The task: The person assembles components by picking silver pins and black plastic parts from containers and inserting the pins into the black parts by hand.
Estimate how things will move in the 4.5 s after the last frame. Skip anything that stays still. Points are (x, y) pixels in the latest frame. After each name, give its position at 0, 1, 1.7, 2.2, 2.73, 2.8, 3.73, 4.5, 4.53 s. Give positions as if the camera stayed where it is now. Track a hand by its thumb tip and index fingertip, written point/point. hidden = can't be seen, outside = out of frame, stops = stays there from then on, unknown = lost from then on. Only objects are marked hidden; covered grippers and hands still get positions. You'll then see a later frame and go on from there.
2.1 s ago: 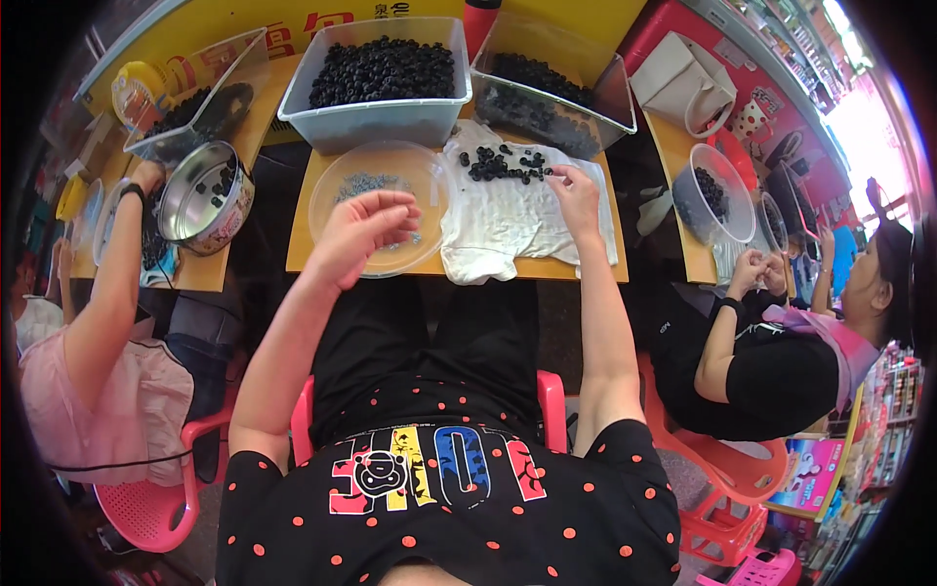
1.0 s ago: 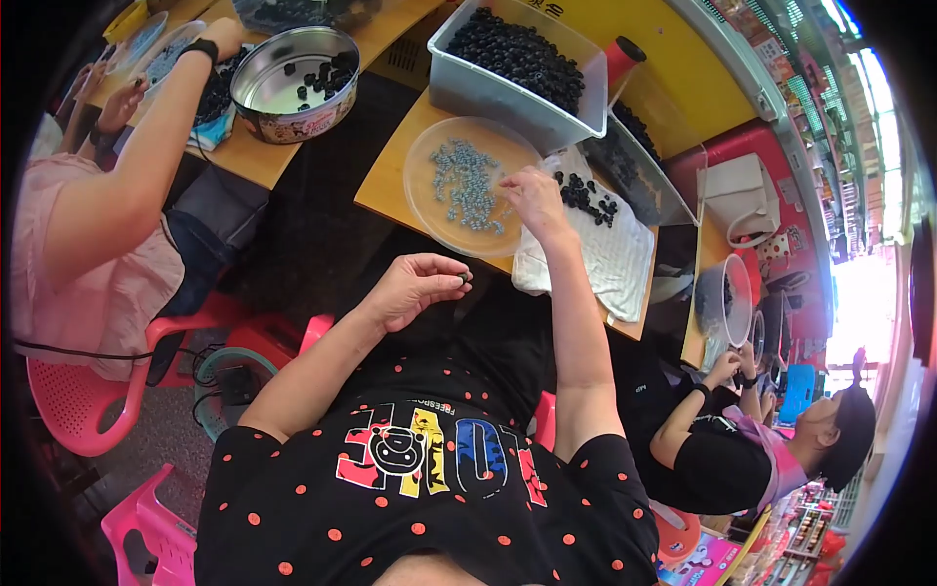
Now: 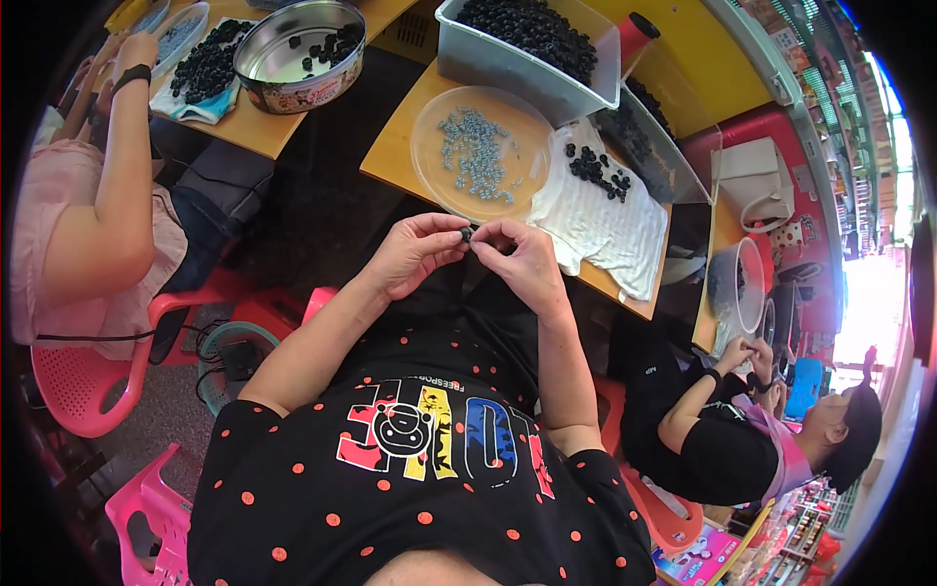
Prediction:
black plastic housing: (467, 233) (464, 249) (478, 251) (477, 249) (476, 259) (474, 262) hidden hidden hidden
small black plastic cap: hidden hidden (529, 240) (488, 253) (480, 258) (478, 261) hidden hidden hidden
left hand: (453, 232)/(461, 222) (453, 247)/(459, 238) (467, 249)/(475, 240) (466, 245)/(472, 238) (466, 253)/(474, 246) (465, 256)/(472, 246) (515, 194)/(520, 191) (553, 203)/(550, 200) (546, 206)/(544, 203)
right hand: (479, 246)/(479, 239) (623, 200)/(627, 199) (535, 246)/(531, 232) (495, 260)/(494, 246) (480, 270)/(483, 254) (478, 270)/(481, 250) (609, 208)/(614, 201) (563, 224)/(584, 199) (557, 226)/(577, 201)

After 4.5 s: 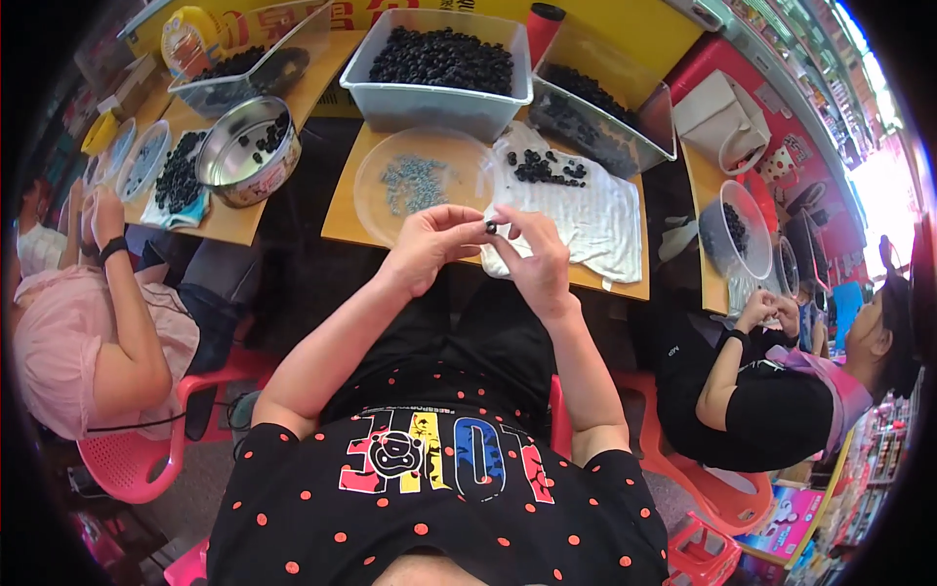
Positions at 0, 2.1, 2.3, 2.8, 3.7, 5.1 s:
black plastic housing: (490, 229) (427, 268) (419, 261) (428, 270) (431, 292) hidden
small silver pin: hidden (456, 185) (451, 218) (431, 264) hidden hidden
left hand: (477, 222)/(479, 219) (418, 271)/(423, 262) (411, 267)/(415, 254) (418, 273)/(425, 263) (425, 290)/(434, 283) unknown
right hand: (498, 237)/(502, 207) (460, 188)/(457, 184) (457, 217)/(451, 212) (439, 277)/(439, 268) (577, 181)/(578, 178) (462, 286)/(461, 273)

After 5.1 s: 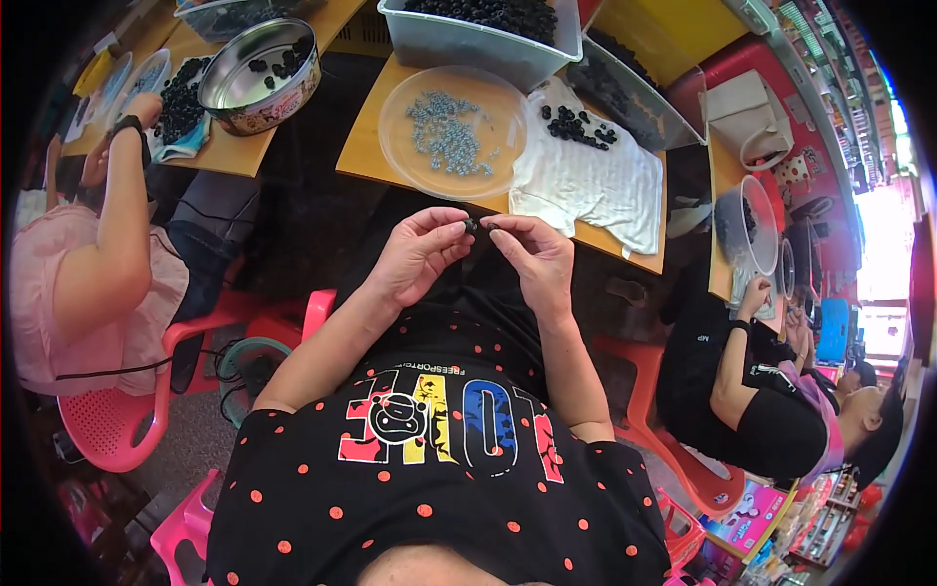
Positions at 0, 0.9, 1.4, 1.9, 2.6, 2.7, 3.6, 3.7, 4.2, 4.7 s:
small black plastic cap: (489, 229) (477, 235) (476, 250) hidden hidden hidden hidden hidden hidden hidden
right hand: (495, 235)/(496, 222) (485, 244)/(490, 231) (473, 256)/(474, 238) (472, 261)/(466, 235) (538, 216)/(530, 203) (535, 212)/(527, 200) (585, 198)/(581, 189) (590, 195)/(587, 186) (579, 195)/(577, 186) (575, 194)/(574, 186)

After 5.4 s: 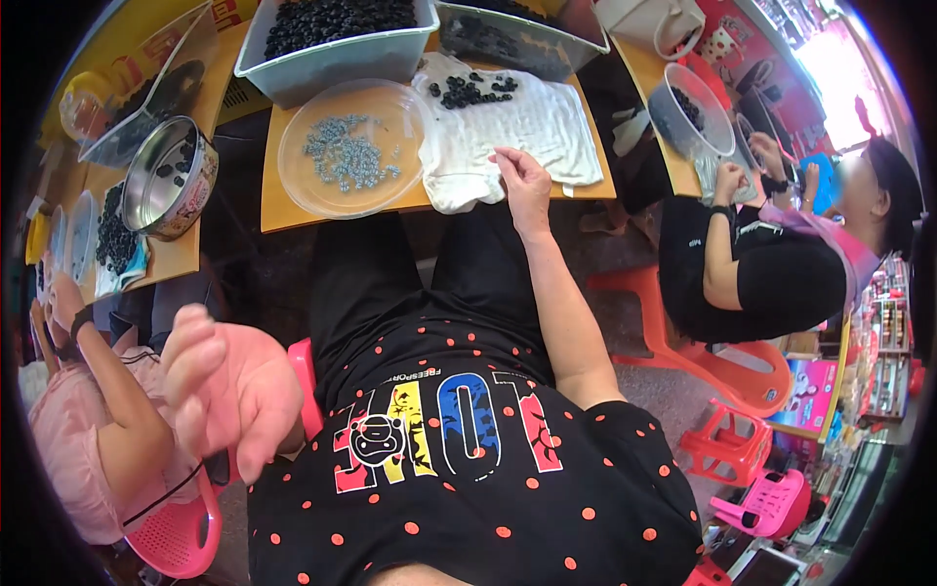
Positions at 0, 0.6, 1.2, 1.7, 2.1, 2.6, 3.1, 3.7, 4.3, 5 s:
black plastic housing: hidden hidden (496, 96) (458, 161) (419, 235) (408, 228) (412, 236) (417, 248) (413, 243) (384, 213)
left hand: (247, 482)/(175, 412) (372, 294)/(399, 268) (387, 230)/(402, 238) (408, 236)/(411, 231) (403, 233)/(407, 227) (395, 229)/(402, 222) (397, 233)/(404, 225) (405, 246)/(412, 238) (402, 241)/(410, 234) (373, 217)/(378, 204)
right hand: (500, 157)/(495, 152) (511, 105)/(510, 98) (489, 102)/(495, 88) (429, 246)/(422, 230) (419, 158)/(415, 150) (361, 141)/(351, 134) (438, 110)/(447, 97) (439, 141)/(436, 143) (403, 140)/(404, 134) (395, 199)/(392, 189)

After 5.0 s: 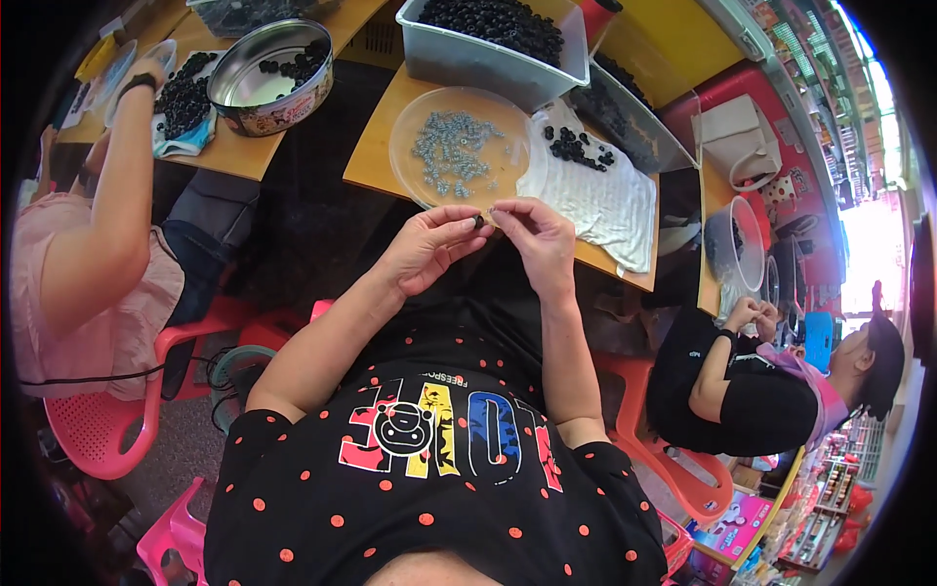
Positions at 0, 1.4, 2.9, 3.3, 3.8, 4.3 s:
black plastic housing: (479, 221) hidden (484, 230) (484, 233) (484, 244) (479, 257)
right hand: (498, 215)/(498, 205) (606, 177)/(610, 172) (510, 243)/(509, 225) (499, 244)/(500, 232) (489, 255)/(494, 242) (479, 269)/(473, 247)

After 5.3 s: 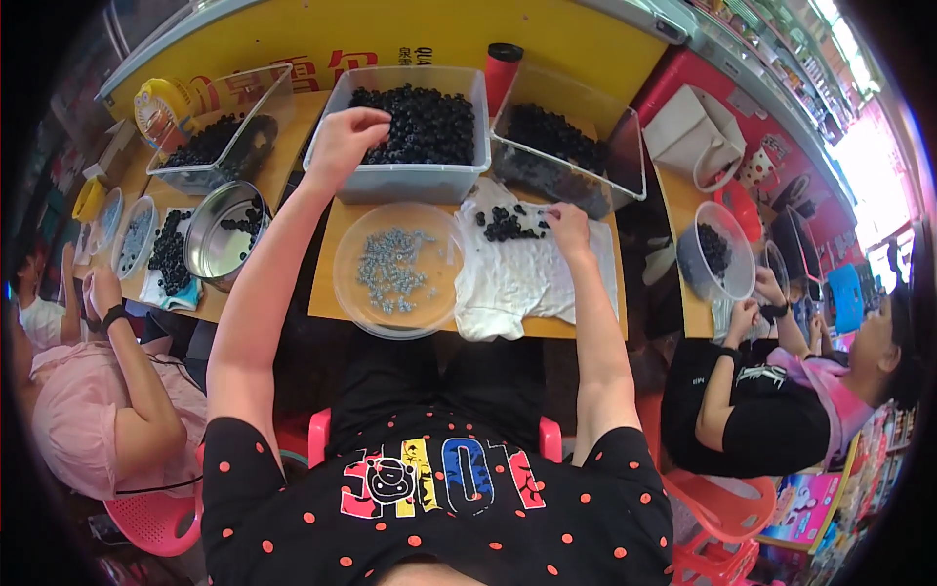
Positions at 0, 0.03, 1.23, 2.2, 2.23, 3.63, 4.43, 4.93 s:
black plastic housing: hidden hidden (408, 346) (394, 315) (396, 313) (454, 299) (445, 311) (442, 312)
small black plastic cap: hidden hidden hidden hidden hidden (492, 278) (448, 313) (445, 315)
left hand: (385, 129)/(387, 117) (387, 119)/(389, 106) (398, 342)/(406, 337) (386, 321)/(393, 308) (387, 319)/(394, 306) (443, 299)/(451, 292) (434, 310)/(440, 302) unknown
right hand: (548, 213)/(550, 208) (548, 217)/(550, 211) (436, 276)/(435, 270) (419, 296)/(419, 288) (416, 301)/(415, 293) (498, 280)/(497, 271) (457, 321)/(456, 309) (453, 323)/(455, 314)

